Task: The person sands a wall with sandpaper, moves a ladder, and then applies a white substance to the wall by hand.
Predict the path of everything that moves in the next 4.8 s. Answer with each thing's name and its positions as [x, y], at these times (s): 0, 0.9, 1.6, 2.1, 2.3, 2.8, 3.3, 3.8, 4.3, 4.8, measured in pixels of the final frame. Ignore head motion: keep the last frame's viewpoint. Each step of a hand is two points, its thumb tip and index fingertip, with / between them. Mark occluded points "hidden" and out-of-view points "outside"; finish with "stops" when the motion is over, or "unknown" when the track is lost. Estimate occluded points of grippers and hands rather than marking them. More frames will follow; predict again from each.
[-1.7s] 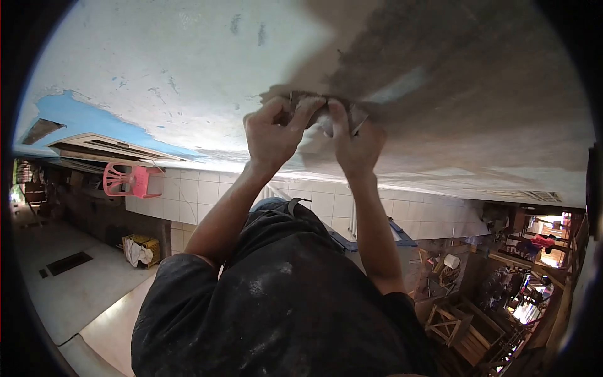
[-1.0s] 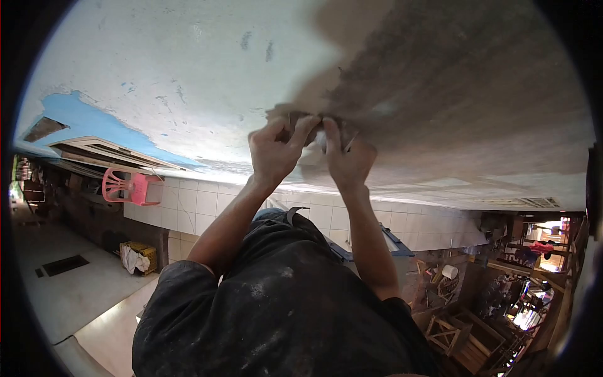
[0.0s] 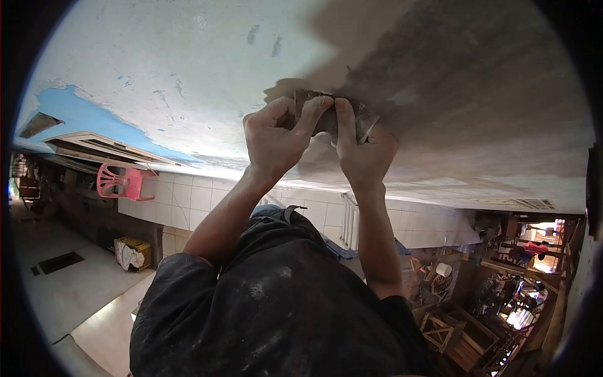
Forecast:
brown sandpaper sheet: [332, 114] [328, 105] [313, 128] [313, 127] [318, 109] [318, 106] [316, 115] [309, 126] [306, 134] [324, 179]
left hand: [317, 103]/[307, 119] [310, 97]/[299, 112] [298, 123]/[289, 134] [299, 119]/[288, 134] [301, 99]/[289, 117] [299, 94]/[287, 108] [301, 106]/[289, 119] [295, 120]/[284, 129] [293, 127]/[286, 132] [252, 170]/[248, 172]
right hand: [339, 105]/[336, 109] [331, 100]/[332, 105] [316, 121]/[319, 122] [318, 118]/[319, 118] [323, 106]/[324, 107] [322, 96]/[322, 95] [318, 112]/[321, 107] [311, 123]/[314, 121] [310, 130]/[311, 126] [323, 182]/[326, 187]

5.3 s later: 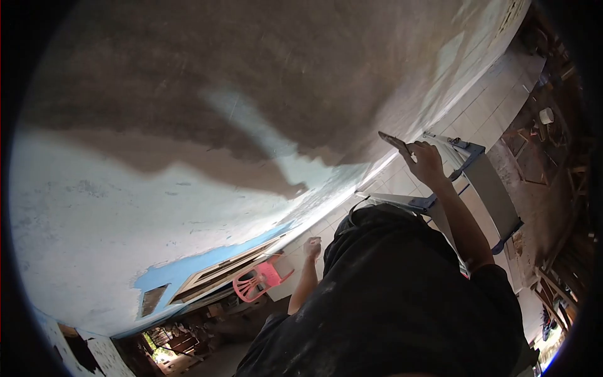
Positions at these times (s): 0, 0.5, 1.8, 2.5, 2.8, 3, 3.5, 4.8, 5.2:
brown sandpaper sheet: [395, 143] [402, 135] [371, 148] [389, 146] [388, 146] [383, 149] [365, 153] [329, 149] [252, 134]
left hand: [318, 237]/[319, 237] [319, 204]/[316, 206] [354, 156]/[341, 141] [389, 157]/[376, 136] [390, 164]/[366, 133] [394, 170]/[357, 135] [384, 173]/[356, 131] [316, 146]/[306, 141] [235, 145]/[220, 134]
right hand: [403, 150]/[409, 153] [412, 145]/[410, 135] [388, 154]/[390, 145] [390, 148]/[394, 141] [394, 146]/[398, 140] [391, 154]/[393, 146] [389, 175]/[384, 160] [332, 136]/[347, 131] [246, 126]/[269, 96]

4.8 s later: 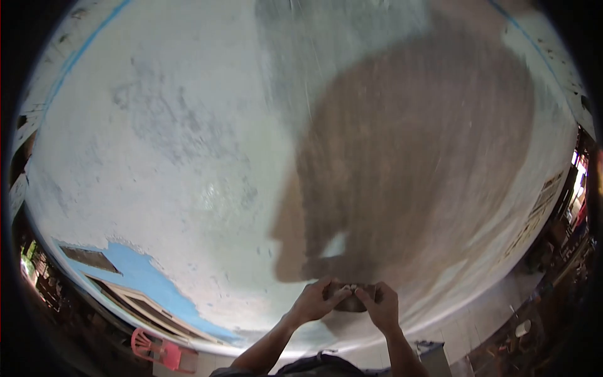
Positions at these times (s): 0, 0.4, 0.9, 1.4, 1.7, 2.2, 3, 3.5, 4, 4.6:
brown sandpaper sheet: [351, 298] [338, 263] [308, 134] [289, 104] [269, 100] [271, 102] [254, 48] [251, 46] [247, 31] [250, 52]
left hand: [348, 291]/[339, 287] [329, 262]/[320, 251] [309, 195]/[290, 123] [262, 134]/[280, 102] [252, 126]/[269, 90] [250, 121]/[264, 97] [233, 69]/[248, 44] [230, 66]/[246, 43] [230, 55]/[244, 26] [236, 73]/[251, 48]
right hand: [358, 291]/[365, 294] [341, 259]/[356, 254] [309, 110]/[334, 84] [288, 89]/[295, 70] [296, 120]/[270, 78] [299, 114]/[282, 83] [278, 64]/[263, 32] [281, 59]/[259, 31] [275, 49]/[259, 15] [252, 106]/[258, 36]

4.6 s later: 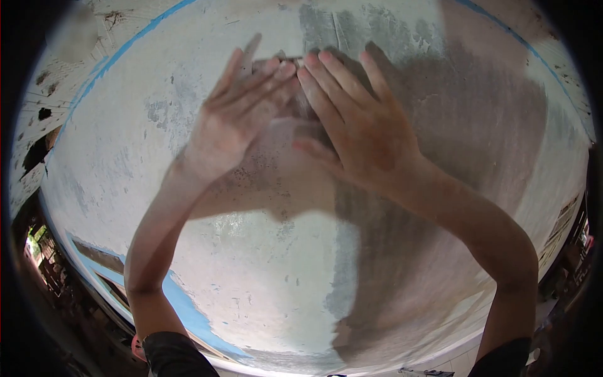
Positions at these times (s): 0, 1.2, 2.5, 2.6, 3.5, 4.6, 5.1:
brown sandpaper sheet: [298, 90] [307, 145] [296, 91] [293, 76] [292, 103] [289, 84] [287, 75]
left hand: [282, 109]/[299, 86] [292, 162]/[303, 135] [277, 114]/[293, 81] [274, 98]/[290, 64] [277, 123]/[288, 95] [272, 107]/[285, 79] [270, 98]/[284, 69]
right hand: [298, 145]/[307, 75] [302, 212]/[317, 138] [288, 159]/[306, 83] [280, 146]/[298, 65] [294, 167]/[301, 91] [284, 151]/[297, 76] [278, 144]/[299, 68]

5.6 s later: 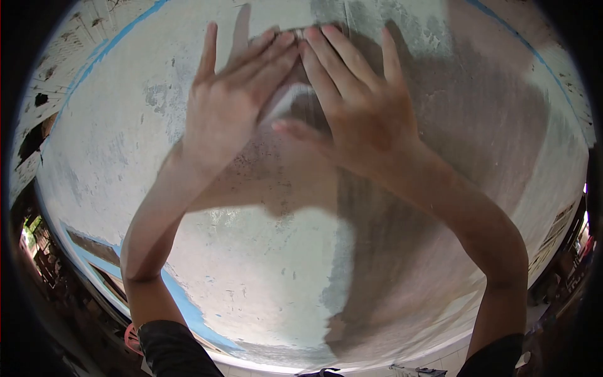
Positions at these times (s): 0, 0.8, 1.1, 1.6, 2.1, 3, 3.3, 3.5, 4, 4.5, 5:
brown sandpaper sheet: [301, 57] [313, 140] [311, 59] [309, 46] [307, 62] [300, 11] [308, 88] [301, 12] [294, 10] [293, 12] [296, 19]
left hand: [281, 83]/[295, 57] [295, 157]/[311, 129] [293, 85]/[308, 55] [292, 74]/[308, 38] [291, 88]/[303, 58] [281, 38]/[301, 9] [282, 112]/[304, 80] [288, 36]/[298, 9] [286, 36]/[289, 15] [282, 38]/[293, 9] [283, 45]/[293, 19]
right hand: [285, 128]/[309, 52] [314, 206]/[326, 136] [297, 133]/[322, 55] [295, 119]/[323, 42] [296, 135]/[319, 61] [290, 76]/[313, 6] [306, 156]/[324, 81] [287, 81]/[313, 9] [290, 78]/[308, 8] [284, 76]/[308, 7] [288, 89]/[309, 14]

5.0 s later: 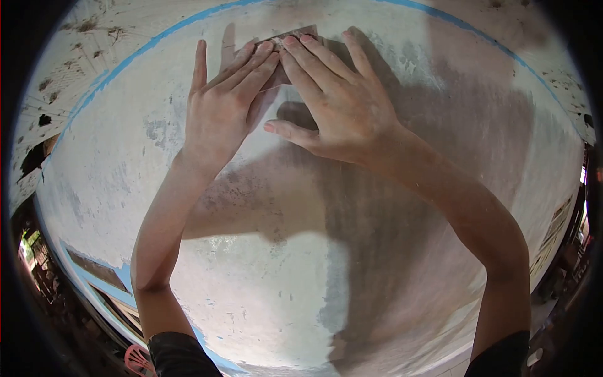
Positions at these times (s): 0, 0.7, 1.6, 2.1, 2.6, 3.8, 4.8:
brown sandpaper sheet: [279, 59] [346, 311] [377, 362] [372, 362] [351, 338] [273, 124] [272, 103]
left hand: [269, 84]/[277, 59] [320, 325]/[337, 316] [366, 359]/[363, 361] [369, 357]/[375, 357] [350, 350]/[358, 341] [310, 123]/[295, 85] [309, 103]/[300, 63]
right hand: [275, 127]/[290, 55] [355, 328]/[360, 308] [389, 375]/[392, 364] outside/[385, 368] outside/[394, 370] outside outside

